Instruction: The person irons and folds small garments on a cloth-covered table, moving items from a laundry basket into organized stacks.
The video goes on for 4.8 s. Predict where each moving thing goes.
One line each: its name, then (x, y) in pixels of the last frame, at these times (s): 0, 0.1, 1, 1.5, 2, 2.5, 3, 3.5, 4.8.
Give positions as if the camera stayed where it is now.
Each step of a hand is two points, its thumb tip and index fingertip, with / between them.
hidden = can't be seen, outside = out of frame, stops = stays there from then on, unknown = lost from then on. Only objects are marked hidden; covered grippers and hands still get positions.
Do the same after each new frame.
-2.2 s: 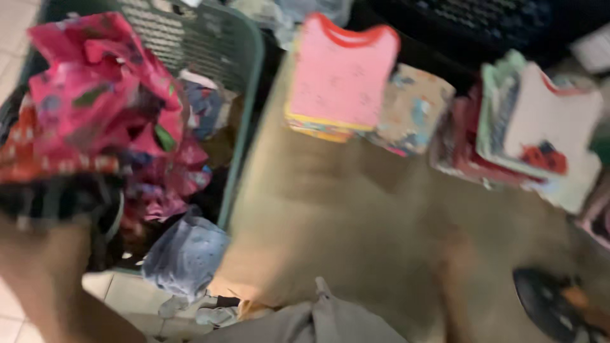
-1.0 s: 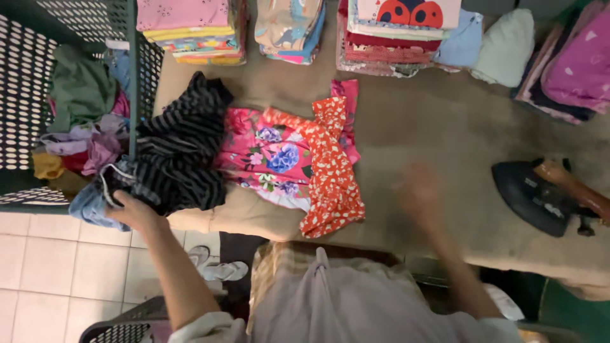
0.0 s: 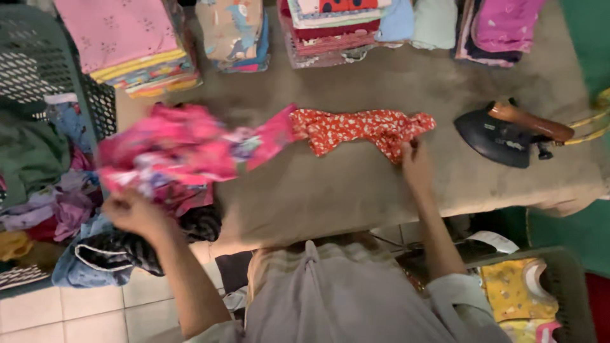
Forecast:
red floral baby pants: (362, 129) (361, 128) (425, 145) (480, 55) (382, 155) (379, 151) (387, 142) (527, 89) (345, 155)
pink floral long-sleeved top: (181, 154) (162, 156) stops
left hand: (121, 187)/(122, 193) (127, 198)/(126, 202) (396, 115)/(386, 87) (423, 31)/(437, 4) (337, 211)/(338, 205) (345, 181)/(342, 177) (356, 149)/(354, 146) (438, 45)/(439, 31) (266, 190)/(268, 179)
right hand: (403, 147)/(410, 140) (399, 146)/(411, 138) (502, 101)/(523, 83) (541, 77)/(558, 50) (387, 210)/(387, 200) (382, 191)/(390, 189) (391, 185)/(395, 175) (551, 124)/(573, 120) (425, 151)/(420, 146)

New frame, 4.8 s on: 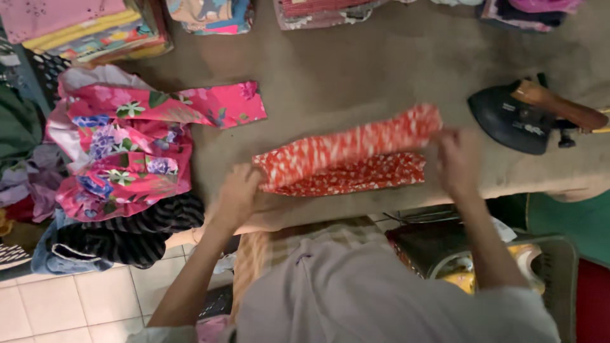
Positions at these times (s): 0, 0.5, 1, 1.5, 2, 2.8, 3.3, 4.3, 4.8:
red floral baby pants: (345, 157) (348, 174) (356, 183) (351, 179) (408, 155) (361, 156) (366, 156) (338, 161) (338, 161)
black iron with wooden handle: (518, 116) (518, 116) (518, 116) (518, 116) (518, 116) (518, 116) (530, 119) (408, 153) (505, 132)
left hand: (257, 188)/(259, 177) (333, 161)/(331, 151) (330, 180)/(337, 176) (331, 172)/(327, 159) (333, 157)/(331, 137) (328, 137)/(331, 126) (300, 187)/(273, 178) (245, 160)/(237, 150) (361, 190)/(366, 172)
right hand: (439, 148)/(434, 143) (426, 151)/(433, 154) (422, 192)/(432, 181) (425, 165)/(441, 159) (510, 154)/(529, 140) (436, 137)/(449, 136) (546, 115)/(567, 103) (422, 151)/(419, 141) (534, 122)/(545, 118)

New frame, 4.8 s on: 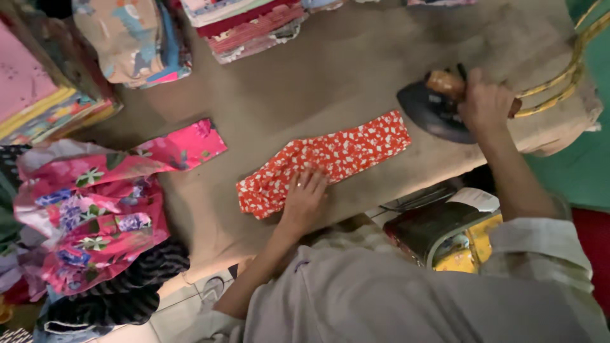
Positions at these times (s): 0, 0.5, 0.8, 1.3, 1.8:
red floral baby pants: (322, 160) (311, 164) (289, 169) (295, 168) (262, 183)
black iron with wooden handle: (445, 108) (437, 98) stops
left hand: (324, 196)/(323, 178) (332, 180)/(332, 172) (320, 156)/(324, 156) (262, 172)/(270, 170) (250, 183)/(245, 179)
right hand: (467, 93)/(474, 87) (373, 141)/(390, 140) (352, 152)/(362, 141) (341, 152)/(346, 146) (281, 194)/(286, 178)

